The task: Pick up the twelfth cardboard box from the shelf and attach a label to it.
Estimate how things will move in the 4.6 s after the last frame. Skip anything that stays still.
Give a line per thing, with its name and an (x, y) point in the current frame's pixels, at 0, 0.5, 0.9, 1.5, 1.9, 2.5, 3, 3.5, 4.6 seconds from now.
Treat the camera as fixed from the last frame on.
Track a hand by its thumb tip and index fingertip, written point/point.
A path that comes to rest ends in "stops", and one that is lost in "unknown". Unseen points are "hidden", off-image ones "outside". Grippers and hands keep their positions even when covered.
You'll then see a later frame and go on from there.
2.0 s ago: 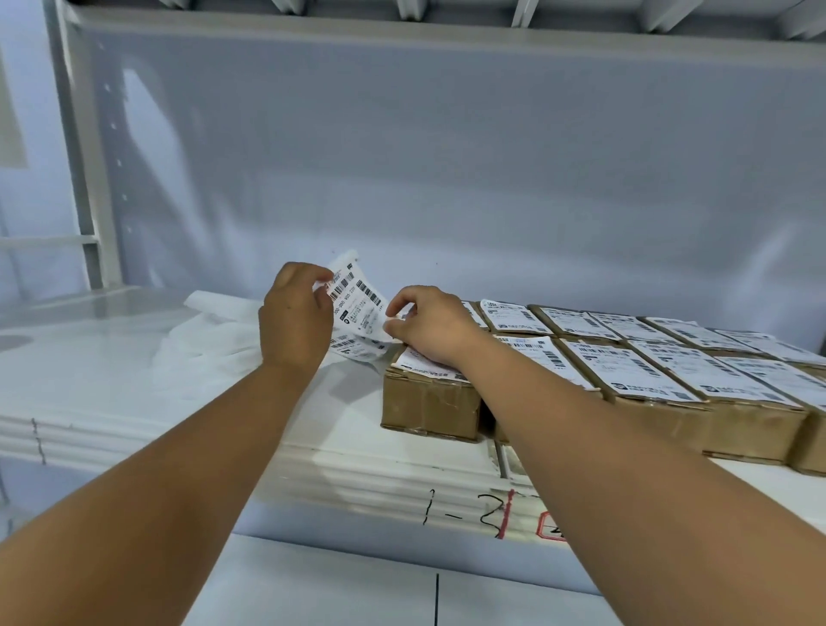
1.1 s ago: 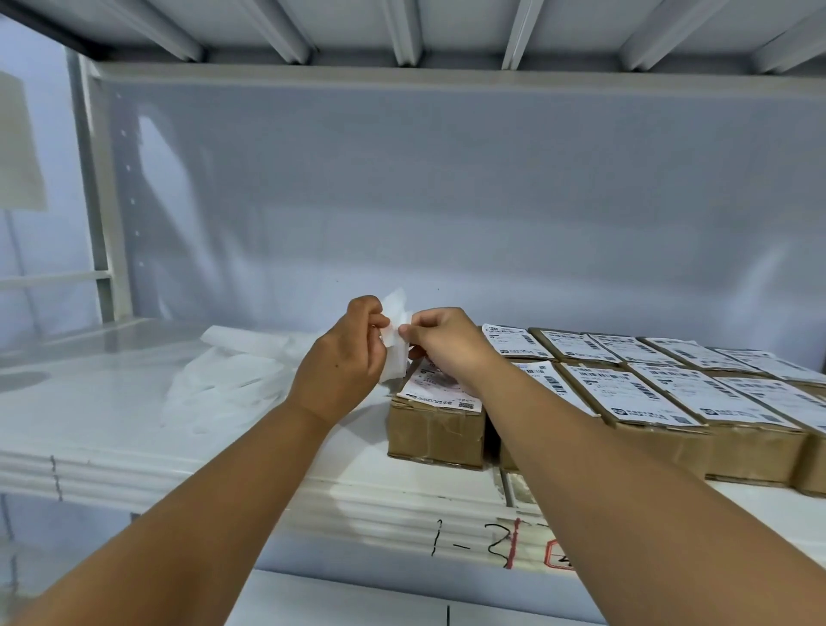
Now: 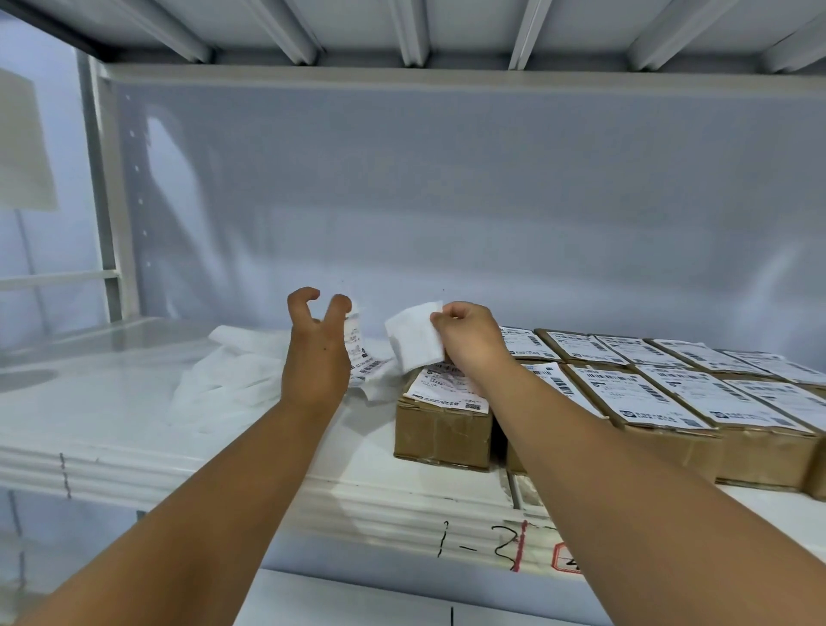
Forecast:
white printed shipping label: (417, 336) (442, 322) (439, 325) (462, 300) (437, 278) (499, 264) (491, 262) (432, 280) (459, 273)
strip of shipping labels: (363, 352) (392, 363) (401, 373) (393, 370) (378, 373) (349, 379) stops
left hand: (321, 350)/(343, 302) (345, 384)/(362, 356) (407, 397)/(412, 369) (400, 378)/(393, 357) (375, 312)/(386, 300) (473, 295)/(477, 278) (478, 311)/(491, 293) (449, 310)/(455, 286) (185, 371)/(193, 331)
right hand: (433, 316)/(429, 325) (482, 308)/(471, 315) (474, 308)/(461, 317) (487, 289)/(476, 293) (457, 280)/(445, 288) (481, 284)/(477, 283) (478, 284)/(484, 291) (456, 281)/(445, 299) (480, 283)/(468, 269)

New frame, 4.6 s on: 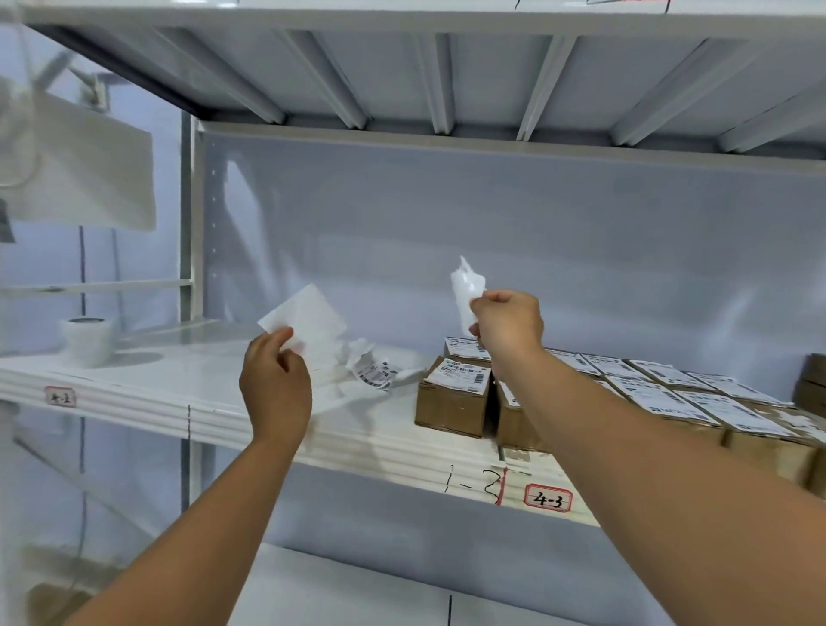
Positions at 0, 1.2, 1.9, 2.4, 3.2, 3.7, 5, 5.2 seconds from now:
white printed shipping label: (467, 297) (314, 340) (345, 318) (389, 304) (531, 317) (704, 341) (819, 413) (815, 415)
white label backing sheet: (303, 319) (274, 314) (321, 397) hidden hidden hidden hidden hidden
left hand: (281, 352)/(285, 327) (277, 380)/(263, 326) (313, 389)/(323, 397) (312, 389)/(323, 346) (508, 320)/(511, 305) (673, 354)/(692, 321) outside/(823, 408) outside/(817, 408)
right hand: (482, 305)/(474, 294) (322, 368)/(304, 353) (357, 330)/(354, 310) (411, 316)/(400, 292) (550, 351)/(558, 325) (728, 350)/(736, 329) outside/(810, 393) outside/(810, 392)

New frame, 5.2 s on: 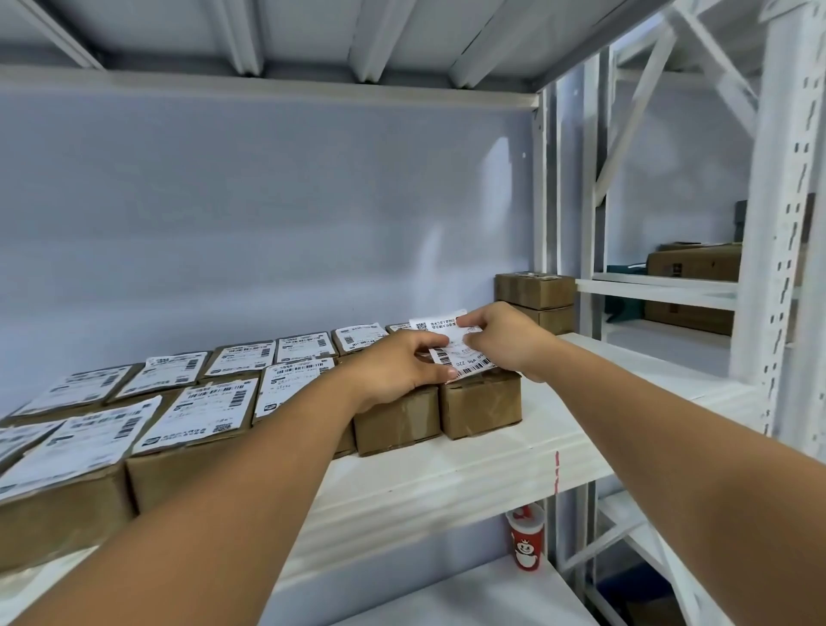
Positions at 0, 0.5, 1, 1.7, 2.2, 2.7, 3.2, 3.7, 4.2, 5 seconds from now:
white printed shipping label: (454, 345) (456, 347) (461, 351) (465, 362) (473, 361) (472, 368) (474, 368) (470, 365) (474, 367) (461, 359)
left hand: (459, 369)/(452, 338) (464, 369)/(454, 335) (470, 372)/(466, 351) (469, 377)/(472, 372) (471, 376)/(477, 370) (466, 366)/(453, 361) (481, 368)/(446, 361) (485, 381)/(461, 347) (490, 388)/(461, 352) (495, 381)/(464, 358)
right hand: (466, 333)/(457, 320) (469, 340)/(461, 326) (454, 348)/(453, 311) (458, 363)/(452, 345) (465, 364)/(455, 353) (468, 357)/(453, 346) (471, 365)/(455, 346) (465, 377)/(450, 351) (472, 366)/(454, 353) (500, 320)/(496, 336)

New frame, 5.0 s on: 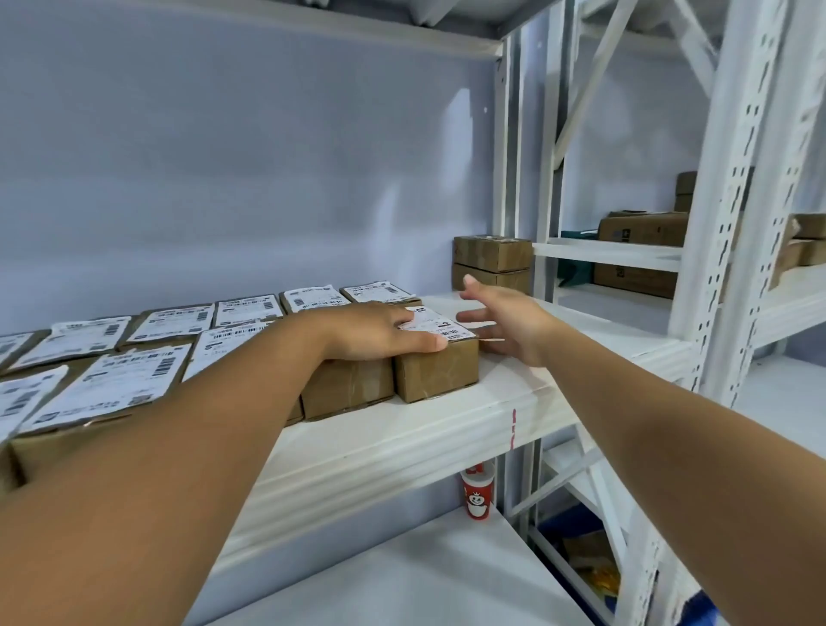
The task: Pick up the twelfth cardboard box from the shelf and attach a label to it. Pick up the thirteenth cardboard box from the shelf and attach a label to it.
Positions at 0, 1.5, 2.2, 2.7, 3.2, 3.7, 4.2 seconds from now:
small taped cardboard box: (492, 253) (505, 247) (449, 248) (257, 315) (81, 329) (86, 346) (115, 350)
left hand: (455, 340)/(422, 319) (447, 349)/(423, 327) (335, 424)/(341, 410) (150, 433)/(141, 366) outside/(16, 399) outside outside
right hand: (460, 279)/(455, 297) (499, 252)/(536, 237) (442, 266)/(493, 231) (202, 356)/(303, 287) outside/(111, 295) outside/(21, 296) outside

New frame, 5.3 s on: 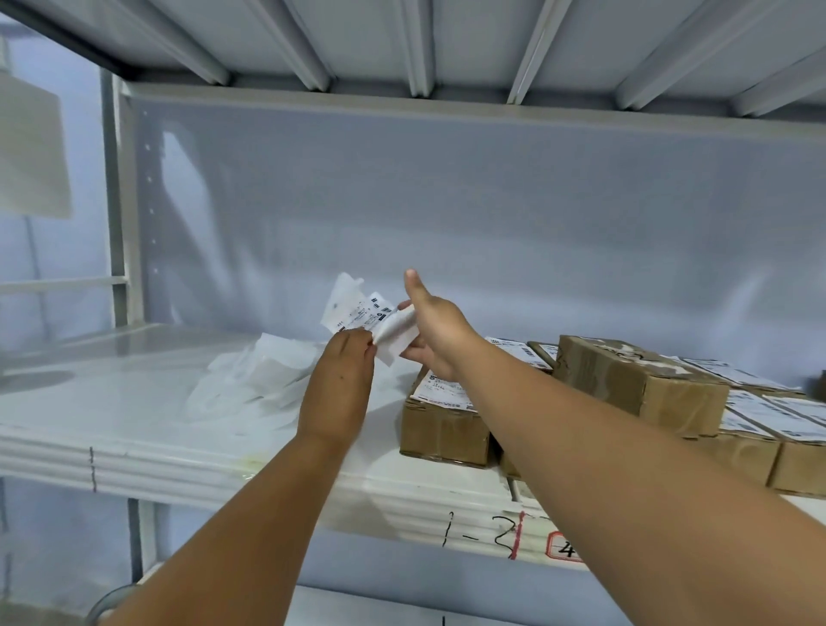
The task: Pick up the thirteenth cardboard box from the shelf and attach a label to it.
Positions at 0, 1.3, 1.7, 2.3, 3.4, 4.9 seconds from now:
strip of shipping labels: (357, 314) (380, 337) (370, 343) (389, 385) hidden (379, 385)
white printed shipping label: (395, 330) (407, 282) (469, 284) (431, 306) (472, 306) (498, 296)
white label backing sheet: hidden hidden hidden hidden (423, 337) (316, 365)
left hand: (365, 346)/(367, 340) (347, 367)/(360, 356) (334, 370)/(347, 356) (384, 384)/(364, 382) (398, 369)/(406, 351) (349, 359)/(358, 376)
right hand: (401, 277)/(392, 311) (437, 319)/(423, 311) (473, 311)/(474, 310) (452, 335)/(438, 318) (503, 288)/(516, 294) (504, 308)/(496, 302)

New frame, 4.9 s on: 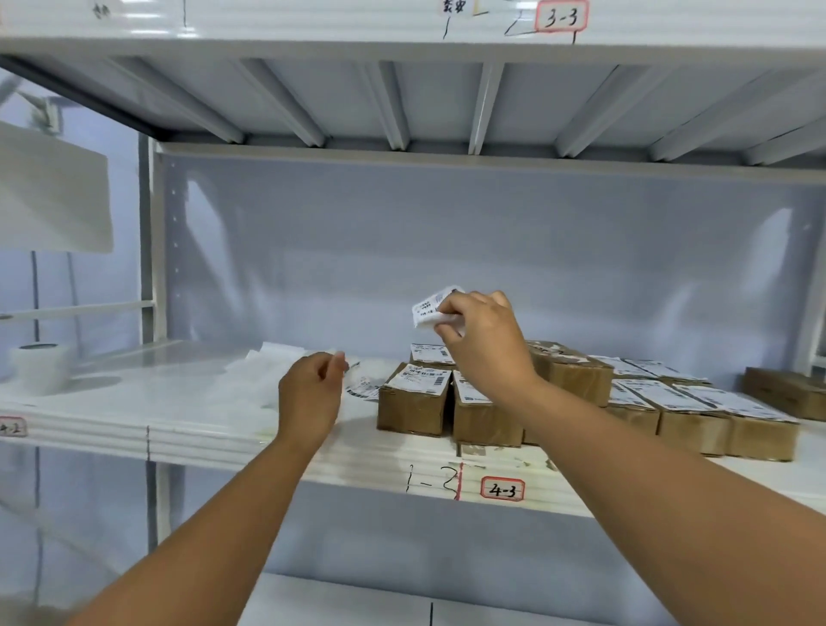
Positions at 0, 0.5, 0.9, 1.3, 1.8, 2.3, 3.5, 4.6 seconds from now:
white printed shipping label: (439, 307) (512, 306) (594, 300) (598, 269) (558, 310) (558, 330) (560, 337) (557, 342)
left hand: (338, 355)/(345, 369) (497, 339)/(506, 321) (582, 343)/(587, 298) (580, 309)/(589, 273) (543, 326)/(554, 317) (553, 352)/(559, 337) (549, 356)/(570, 352) (549, 375)/(557, 359)
right hand: (442, 315)/(439, 311) (510, 345)/(500, 337) (628, 339)/(615, 325) (629, 302)/(627, 291) (580, 339)/(568, 325) (573, 352)/(568, 337) (569, 360)/(565, 338) (578, 356)/(562, 360)

